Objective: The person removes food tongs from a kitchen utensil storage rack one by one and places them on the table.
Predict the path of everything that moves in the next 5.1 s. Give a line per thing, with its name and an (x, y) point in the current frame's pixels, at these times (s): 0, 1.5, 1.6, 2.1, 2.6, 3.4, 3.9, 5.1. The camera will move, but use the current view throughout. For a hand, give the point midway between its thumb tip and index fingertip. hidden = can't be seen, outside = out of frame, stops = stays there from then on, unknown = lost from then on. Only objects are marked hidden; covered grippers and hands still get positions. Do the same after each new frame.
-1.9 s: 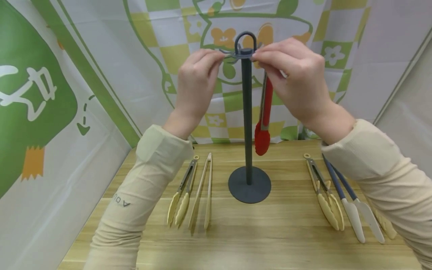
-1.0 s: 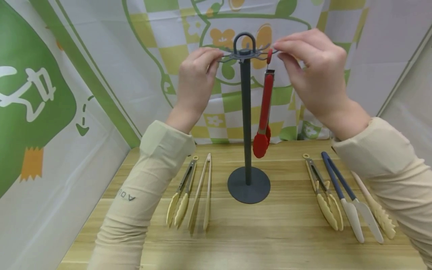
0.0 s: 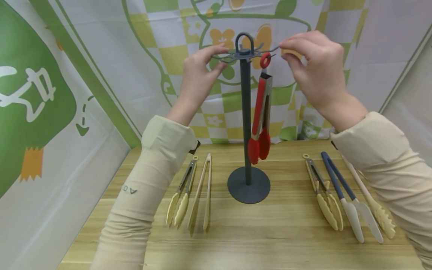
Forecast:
left hand: (222, 59) (216, 66) (218, 70) (233, 91) (245, 107) (256, 123) (258, 128) (260, 128)

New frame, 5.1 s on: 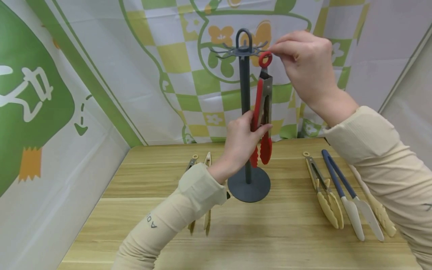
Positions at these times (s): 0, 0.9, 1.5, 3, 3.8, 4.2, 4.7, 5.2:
red-tipped steel tongs: (263, 113) (266, 120) (258, 137) (218, 151) (200, 151) (187, 153) (181, 157) (172, 159)
left hand: (260, 127) (264, 133) (256, 148) (219, 158) (200, 153) (188, 153) (182, 155) (175, 156)

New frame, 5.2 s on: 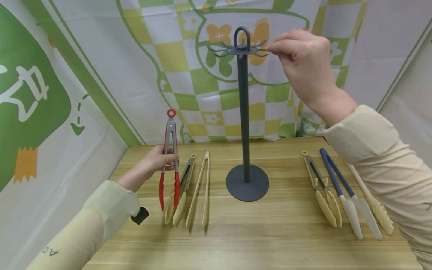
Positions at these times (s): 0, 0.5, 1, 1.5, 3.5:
red-tipped steel tongs: (170, 158) (163, 163) (160, 167) (157, 170) hidden
left hand: (173, 156) (167, 160) (165, 166) (161, 169) unknown

